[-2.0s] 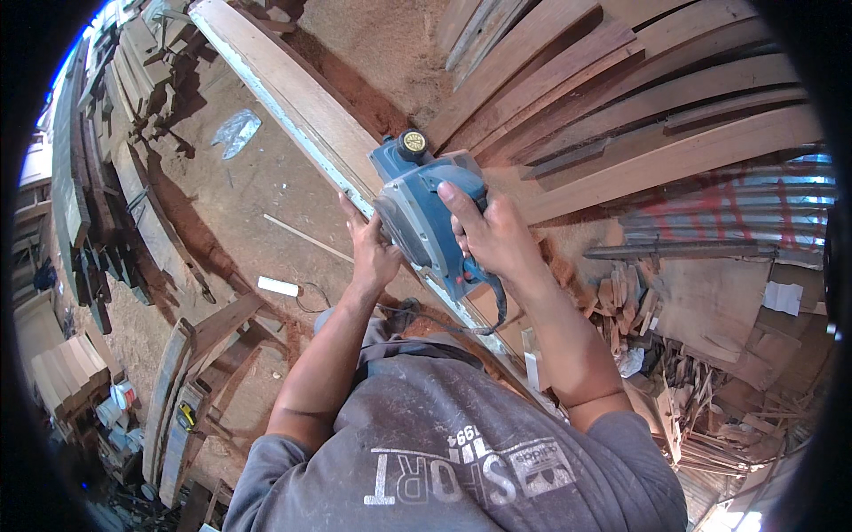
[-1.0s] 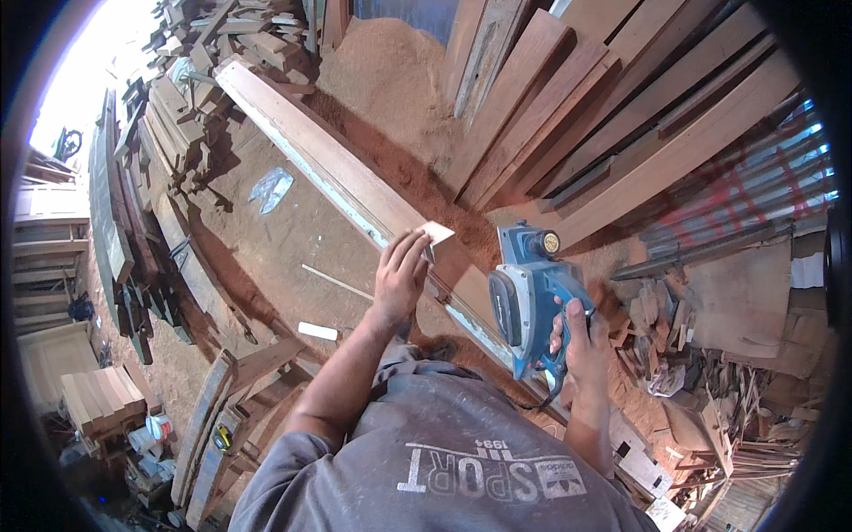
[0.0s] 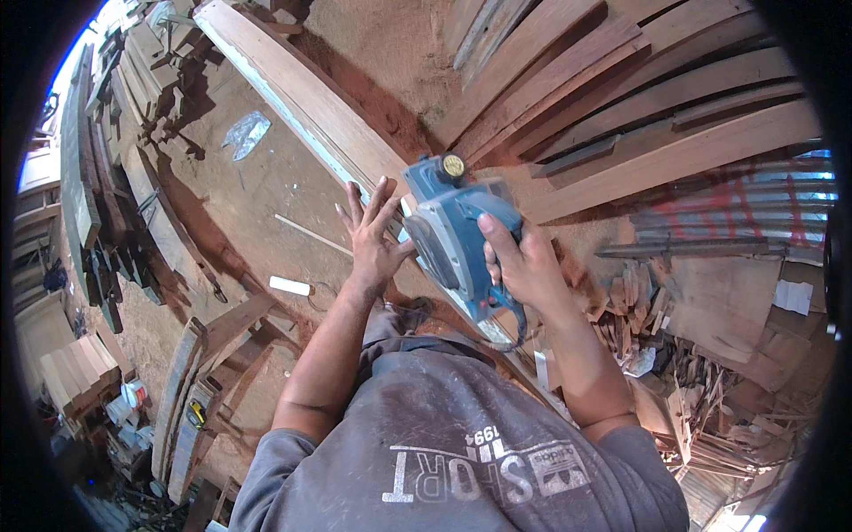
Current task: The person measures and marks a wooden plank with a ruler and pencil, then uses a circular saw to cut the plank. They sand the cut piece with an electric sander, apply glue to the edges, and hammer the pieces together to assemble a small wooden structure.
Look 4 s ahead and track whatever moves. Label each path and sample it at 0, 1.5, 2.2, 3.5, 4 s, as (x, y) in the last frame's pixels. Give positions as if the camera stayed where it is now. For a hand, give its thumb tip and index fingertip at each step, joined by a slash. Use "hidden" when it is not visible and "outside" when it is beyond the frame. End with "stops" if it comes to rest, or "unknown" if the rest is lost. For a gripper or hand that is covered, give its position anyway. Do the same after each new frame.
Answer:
blue electric planer: (459, 239) (436, 212) (472, 263) (371, 362) (208, 461)
small wooden block: (397, 226) hidden (416, 210) (308, 369) (294, 429)
left hand: (420, 237)/(401, 199) (417, 236)/(400, 195) (422, 233)/(404, 191) (321, 379)/(301, 374) (295, 432)/(295, 433)
right hand: (481, 217)/(486, 246) (448, 175)/(461, 213) (506, 241)/(499, 259) (374, 357)/(379, 351) (198, 461)/(208, 454)

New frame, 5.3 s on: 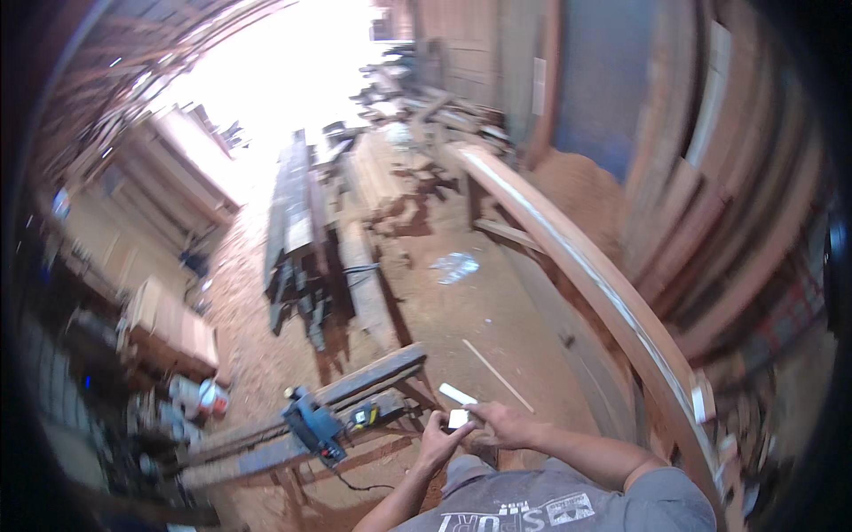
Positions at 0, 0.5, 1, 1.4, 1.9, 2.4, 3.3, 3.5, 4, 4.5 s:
small wooden block: (458, 420) (728, 459) (740, 491) stops
left hand: (471, 425)/(453, 421) (637, 451)/(639, 437) (718, 488)/(734, 469) (719, 494)/(735, 473) (720, 490)/(735, 474) (717, 496)/(744, 470) (716, 494)/(739, 478) stops
right hand: (476, 439)/(465, 410) (705, 469)/(723, 462) (724, 502)/(737, 488) (724, 501)/(737, 484) (724, 500)/(739, 483) (726, 504)/(749, 480) (721, 506)/(735, 489) stops

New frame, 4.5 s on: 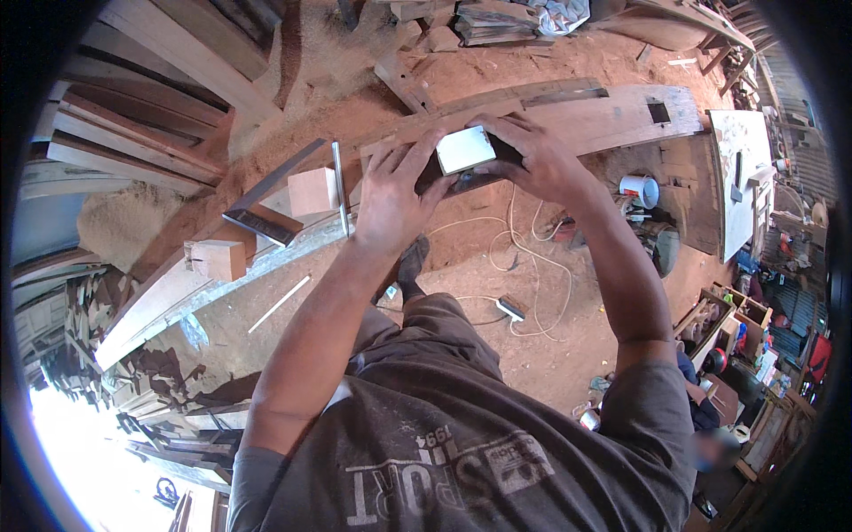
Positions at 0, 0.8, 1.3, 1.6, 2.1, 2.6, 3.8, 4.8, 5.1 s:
small wooden block: (465, 152) (464, 161) (464, 159) (462, 160) (462, 148) (462, 154) (517, 173) hidden hidden
left hand: (447, 181)/(438, 125) (457, 208)/(422, 171) (448, 207)/(431, 153) (441, 211)/(431, 155) (445, 185)/(419, 121) (443, 184)/(426, 127) (355, 387)/(338, 377) (485, 371)/(489, 364) (498, 417)/(501, 411)
right hand: (482, 171)/(475, 119) (510, 191)/(520, 157) (494, 179)/(505, 148) (490, 180)/(487, 141) (502, 92)/(494, 99) (476, 171)/(471, 121) (319, 376)/(317, 359) (390, 493)/(384, 486) (404, 506)/(399, 501)

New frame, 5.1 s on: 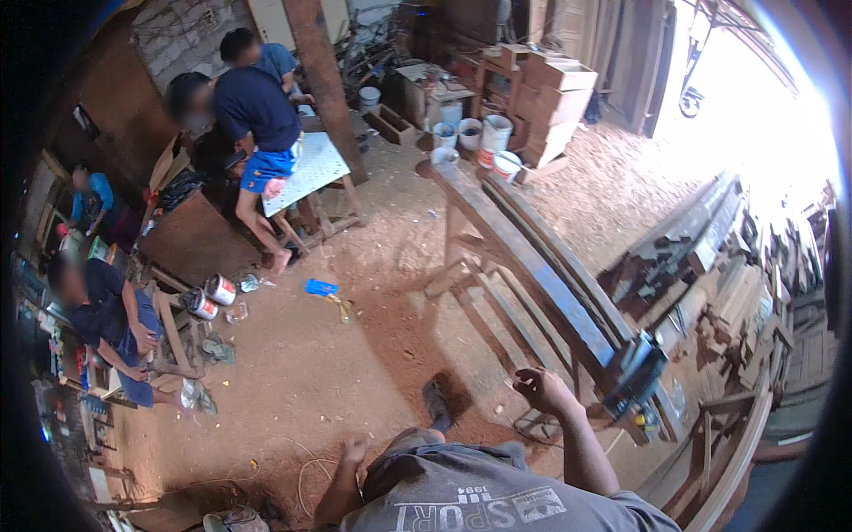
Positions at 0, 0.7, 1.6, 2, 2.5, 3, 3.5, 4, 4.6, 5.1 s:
white glue bucket with red label: (505, 168) (505, 168) (505, 168) (505, 168) (504, 172) (504, 169) (499, 147) (486, 97) (298, 261) (296, 359)
round white bucket lid: (507, 160) (507, 160) (507, 160) (507, 160) (505, 163) (505, 161) (503, 140) (478, 85) (295, 252) (285, 362)
flat glue spreader stick: hidden (521, 165) (521, 165) (521, 165) (521, 167) (521, 162) (502, 134) (459, 82) (270, 261) (245, 368)
short wooden stick: hidden (501, 156) (501, 156) (501, 156) (500, 162) (447, 156) hidden hidden hidden hidden
left hand: (368, 440)/(364, 442) (338, 292)/(337, 298) (433, 182)/(427, 184) (491, 159)/(496, 155) (490, 166)/(491, 165) (439, 161)/(438, 161) (420, 169)/(415, 172) (457, 154)/(454, 156) (501, 156)/(499, 163) (413, 358)/(415, 361)
right hand: (517, 381)/(520, 370) (468, 173)/(470, 174) (492, 182)/(495, 187) (507, 174)/(514, 173) (515, 172)/(520, 177) (513, 168)/(519, 171) (495, 140)/(493, 147) (452, 92)/(452, 100) (293, 267)/(301, 272) (266, 372)/(273, 370)

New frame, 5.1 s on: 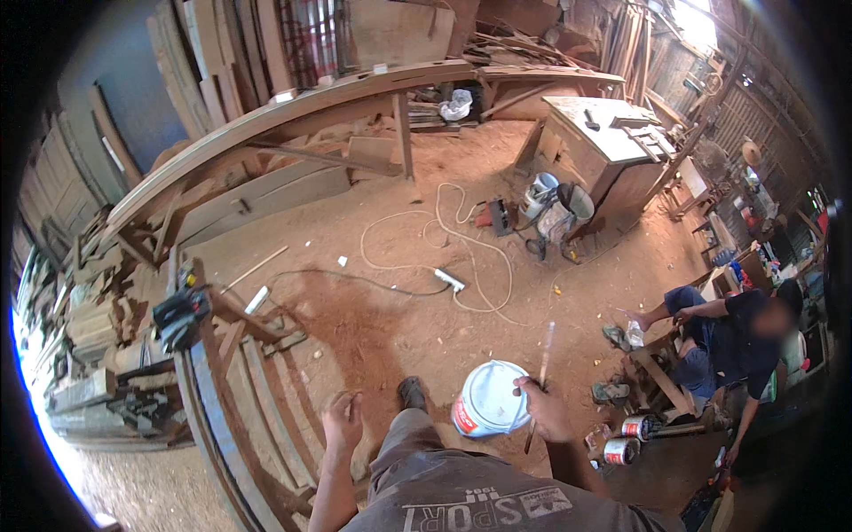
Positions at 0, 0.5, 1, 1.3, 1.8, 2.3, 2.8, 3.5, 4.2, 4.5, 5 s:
white glue bucket with red label: (490, 402) (494, 245) (515, 199) (534, 167) (579, 124) (608, 126) (609, 136) stops
round white bucket lid: (499, 395) (500, 227) (520, 177) (539, 146) (585, 109) (613, 111) (613, 119) (619, 106) (567, 115) (581, 107) (602, 99)
flat glue spreader stick: (542, 376) (534, 232) (541, 192) (561, 168) (614, 117) (626, 127) (625, 135) (631, 134) (619, 141) stops
left hand: (357, 401)/(357, 399) (390, 285)/(385, 291) (387, 319)/(385, 326) (400, 247)/(398, 253) (463, 146)/(460, 151) (555, 139)/(551, 143) (607, 132)/(596, 126) (606, 115)/(604, 114) (542, 125)/(540, 124) (556, 119)/(553, 119) (579, 113)/(577, 113)
right hand: (522, 380)/(515, 385) (516, 236)/(511, 241) (528, 188)/(525, 197) (555, 156)/(550, 164) (603, 118)/(600, 121) (618, 124)/(616, 129) (619, 134)/(626, 141) (629, 131)/(631, 140) (609, 137)/(609, 141) (617, 137)/(615, 140) (623, 137)/(622, 144)

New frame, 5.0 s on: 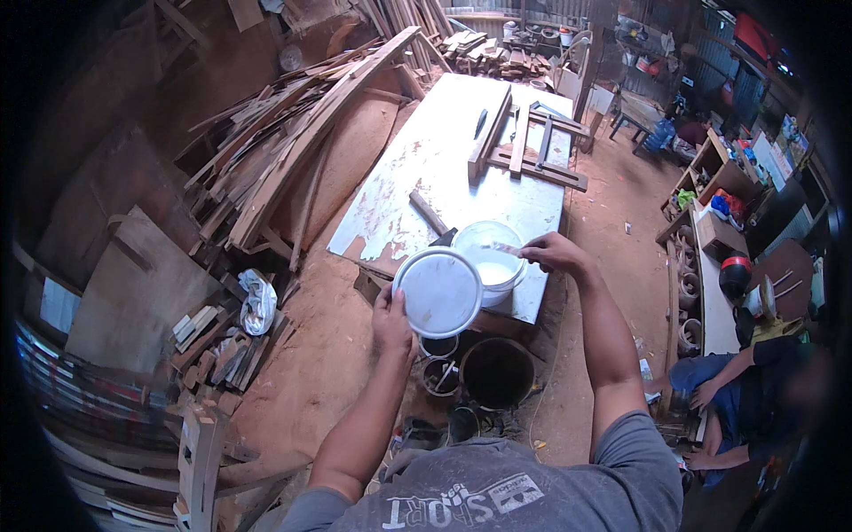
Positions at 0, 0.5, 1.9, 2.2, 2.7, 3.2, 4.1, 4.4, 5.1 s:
small wooden block: hidden hidden (183, 511) (184, 515) outside outside outside outside outside
round white bucket lid: (437, 293) (489, 249) (428, 315) stops
flat glue spreader stick: (530, 254) (566, 298) (230, 500) (222, 519) outside outside outside outside outside
left hand: (399, 290)/(396, 283) (461, 244)/(455, 242) (190, 504)/(179, 499) (195, 513)/(190, 512) outside outside outside outside/(152, 529) outside
right hand: (521, 253)/(525, 259) (566, 289)/(558, 287) (229, 503)/(235, 503) (221, 520)/(225, 520) outside outside outside outside outside

